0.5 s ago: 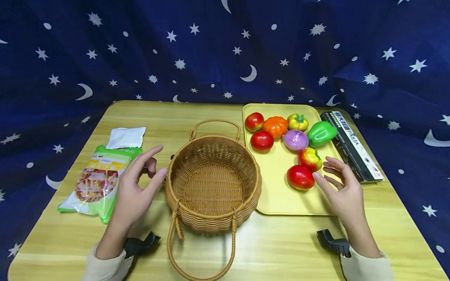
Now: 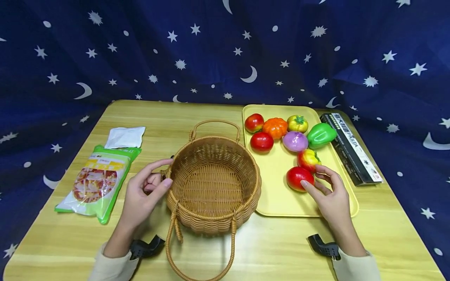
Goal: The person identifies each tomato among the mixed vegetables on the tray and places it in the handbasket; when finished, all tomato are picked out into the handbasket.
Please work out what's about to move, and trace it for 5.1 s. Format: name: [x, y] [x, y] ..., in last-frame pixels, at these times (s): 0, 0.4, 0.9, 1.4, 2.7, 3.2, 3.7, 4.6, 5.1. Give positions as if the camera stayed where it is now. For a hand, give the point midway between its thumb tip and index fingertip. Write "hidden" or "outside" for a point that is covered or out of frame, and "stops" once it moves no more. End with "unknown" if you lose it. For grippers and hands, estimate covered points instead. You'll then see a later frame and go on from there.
red tomato: [300, 179] [300, 178] [300, 178] [297, 177] [281, 163] [266, 151] [245, 132] [213, 141] [206, 159]
right hand: [317, 176] [310, 178] [308, 178] [307, 178] [294, 166] [279, 152] [255, 130] [218, 138] [208, 158]

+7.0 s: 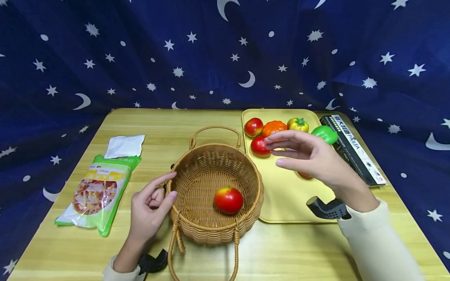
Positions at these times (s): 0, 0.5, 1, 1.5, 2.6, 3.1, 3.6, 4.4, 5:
yellow-red tomato with green stem: [306, 172] [306, 172] [306, 172] [306, 172] [308, 162] [308, 163] [309, 163] [310, 163] [306, 161]
right hand: [279, 151] [315, 159] [337, 158] [332, 161] [320, 163] [319, 164] [319, 164] [320, 164] [316, 164]

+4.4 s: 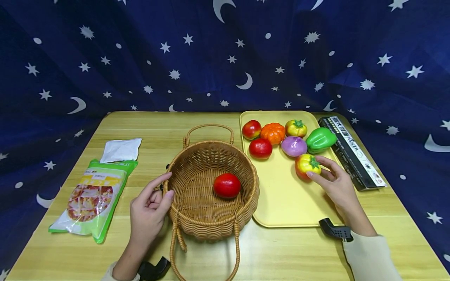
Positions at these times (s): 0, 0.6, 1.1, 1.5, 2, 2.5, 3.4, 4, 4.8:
yellow-red tomato with green stem: [308, 168] [304, 167] [302, 163] [299, 156] [287, 145] [269, 133] [222, 126] [197, 131] [197, 169]
right hand: [319, 166] [315, 167] [313, 163] [312, 156] [298, 144] [279, 131] [230, 121] [203, 125] [197, 168]

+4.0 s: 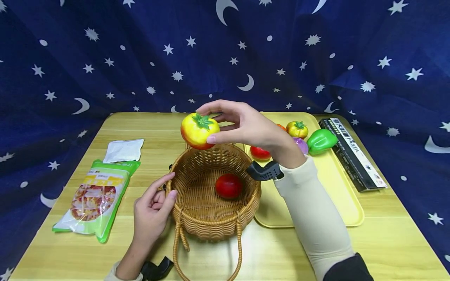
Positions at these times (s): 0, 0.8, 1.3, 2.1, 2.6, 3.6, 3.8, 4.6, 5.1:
yellow-red tomato with green stem: [200, 131] [199, 169] [197, 174] [207, 171] stops
right hand: [206, 125] [200, 168] [197, 174] [199, 175] [242, 141] [284, 135] [281, 137] [274, 145] [268, 148]

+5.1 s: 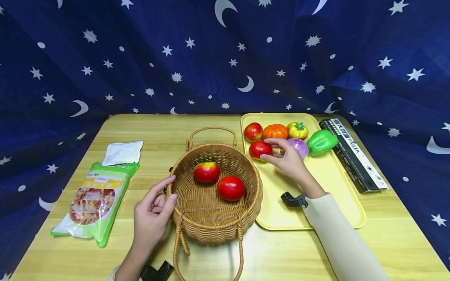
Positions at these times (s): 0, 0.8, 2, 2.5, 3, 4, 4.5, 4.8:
red tomato: [260, 151] [259, 153] [262, 149] [265, 146] [269, 142] [266, 132] [254, 128] [243, 127]
right hand: [268, 149] [266, 151] [269, 147] [272, 145] [275, 141] [274, 132] [262, 126] [250, 125]

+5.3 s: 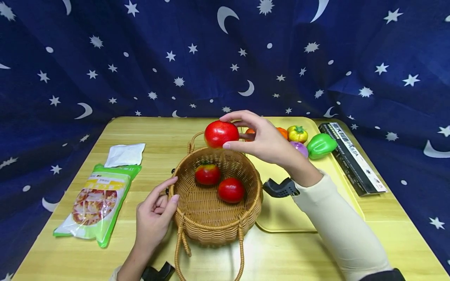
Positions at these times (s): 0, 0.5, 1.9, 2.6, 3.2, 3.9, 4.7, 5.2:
red tomato: [221, 134] [202, 143] [196, 186] [228, 213] stops
right hand: [227, 132] [205, 142] [195, 185] [202, 180] [256, 131] [265, 116] [258, 126] [252, 133]

